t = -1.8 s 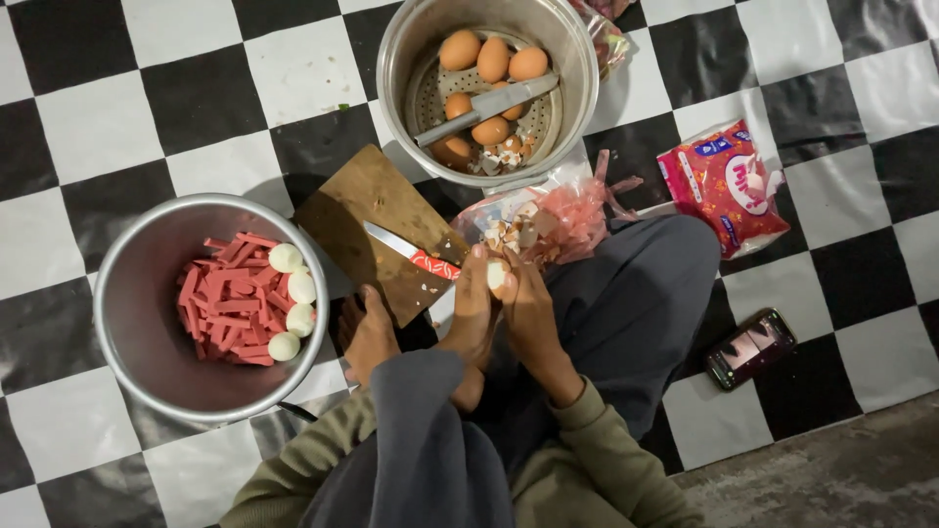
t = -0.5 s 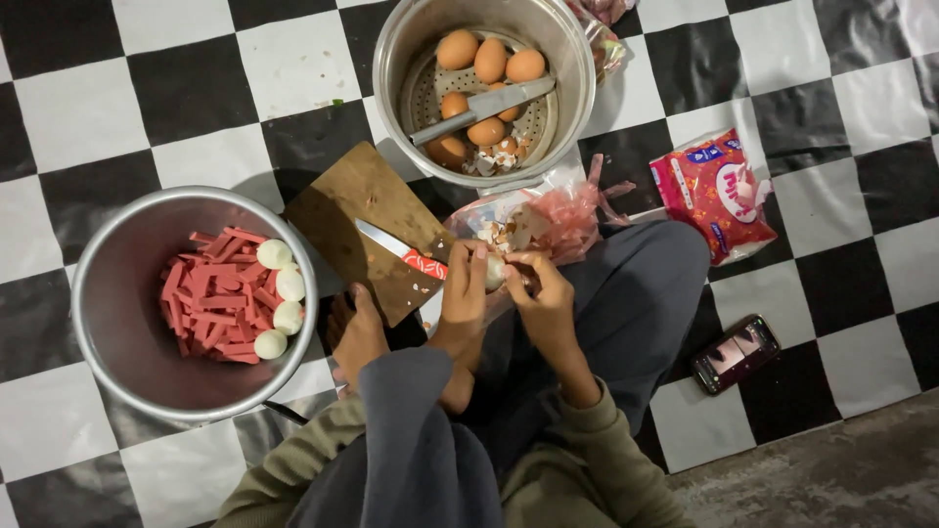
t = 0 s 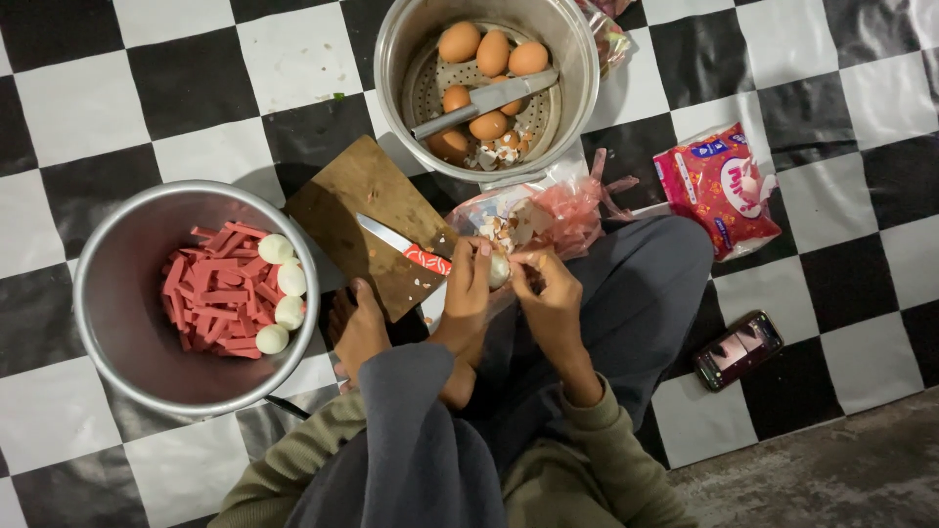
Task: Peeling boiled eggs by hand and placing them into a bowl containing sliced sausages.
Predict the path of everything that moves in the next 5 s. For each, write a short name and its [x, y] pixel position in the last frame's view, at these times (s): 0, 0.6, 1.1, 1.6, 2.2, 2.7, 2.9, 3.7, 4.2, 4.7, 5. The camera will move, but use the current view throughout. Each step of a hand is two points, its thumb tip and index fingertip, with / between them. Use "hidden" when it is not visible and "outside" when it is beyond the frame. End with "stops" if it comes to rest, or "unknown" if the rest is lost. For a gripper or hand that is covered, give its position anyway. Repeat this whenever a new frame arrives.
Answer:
left hand: [486, 247]/[497, 252] [474, 239]/[495, 248] [478, 242]/[507, 263] [486, 245]/[500, 262] [485, 244]/[503, 263] [482, 236]/[502, 257] [496, 241]/[505, 249] [501, 244]/[499, 251] [515, 255]/[509, 263] stops
right hand: [511, 267]/[510, 257] [513, 266]/[515, 255] [514, 265]/[534, 256] [513, 267]/[525, 266] [519, 263]/[525, 264] [542, 251]/[541, 240] [555, 245]/[545, 251] [515, 263]/[510, 250] [515, 279]/[512, 258] [529, 277]/[518, 266] [525, 271]/[518, 262]

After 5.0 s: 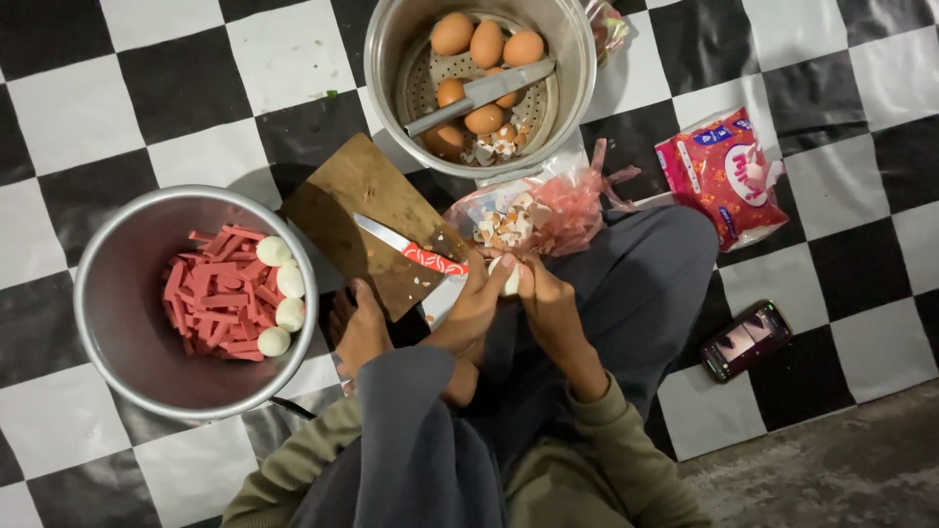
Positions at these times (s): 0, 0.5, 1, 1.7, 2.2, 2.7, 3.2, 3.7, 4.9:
left hand: [514, 256]/[510, 257] [512, 257]/[507, 254] [488, 241]/[504, 245] [511, 254]/[512, 249] [501, 250]/[511, 248] [511, 256]/[522, 250] [509, 252]/[515, 249] [523, 262]/[523, 256] [524, 260]/[501, 245]
right hand: [524, 269]/[517, 259] [526, 264]/[518, 255] [527, 253]/[552, 222] [520, 260]/[507, 241] [508, 266]/[515, 241] [527, 252]/[518, 238] [522, 257]/[508, 242] [531, 254]/[515, 241] [525, 263]/[509, 245]

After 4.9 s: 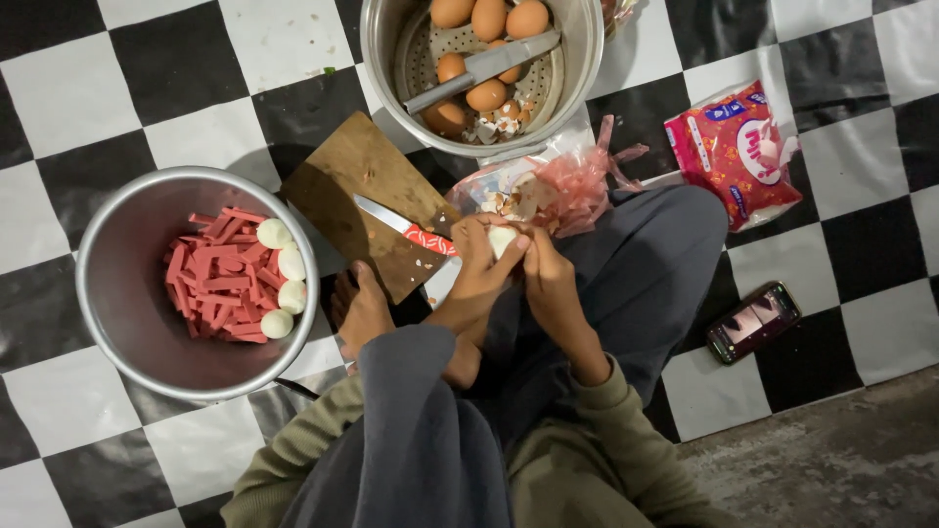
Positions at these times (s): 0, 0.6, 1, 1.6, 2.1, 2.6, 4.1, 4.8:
boiled egg: [503, 242] [516, 243] [521, 249] [517, 238] [520, 243] [516, 241] [524, 242] [517, 248]
left hand: [529, 240]/[506, 225] [522, 237]/[523, 217] [518, 237]/[522, 221] [526, 243]/[512, 214] [528, 243]/[514, 221] [498, 225]/[508, 216] [504, 230]/[513, 221] [531, 239]/[522, 221]
right hand: [530, 244]/[514, 225] [522, 246]/[520, 207] [536, 246]/[518, 208] [531, 241]/[525, 208] [534, 240]/[524, 215] [561, 229]/[538, 219] [555, 219]/[543, 245] [539, 227]/[528, 231]

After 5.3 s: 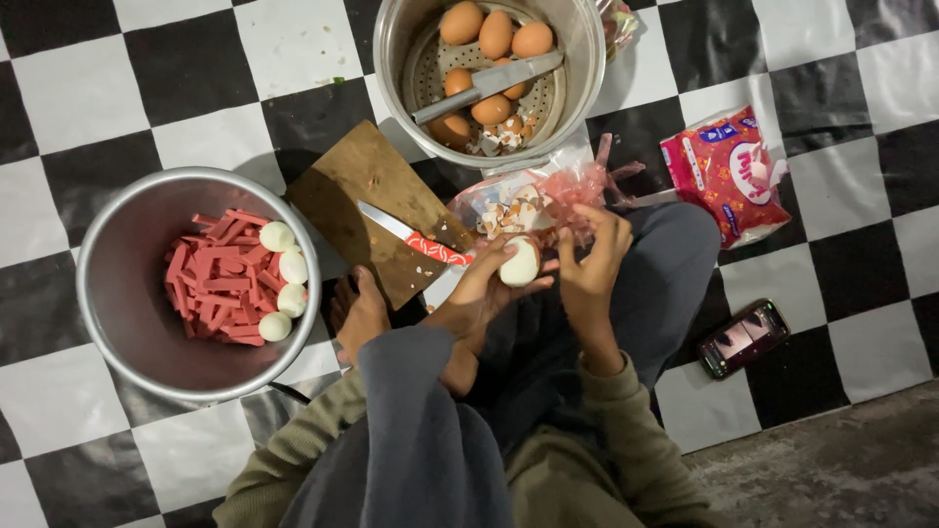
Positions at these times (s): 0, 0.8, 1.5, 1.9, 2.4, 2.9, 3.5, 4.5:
left hand: [510, 242]/[527, 235] [545, 279]/[532, 245] [526, 269]/[517, 238] [529, 273]/[521, 240] [527, 270]/[518, 234] [518, 264]/[511, 234] [512, 261]/[507, 232] [495, 239]/[502, 231]
right hand: [561, 229]/[571, 204] [550, 233]/[531, 233] [538, 253]/[523, 233] [544, 254]/[526, 228] [535, 253]/[528, 231] [533, 249]/[525, 234] [530, 241]/[525, 236] [558, 223]/[539, 213]

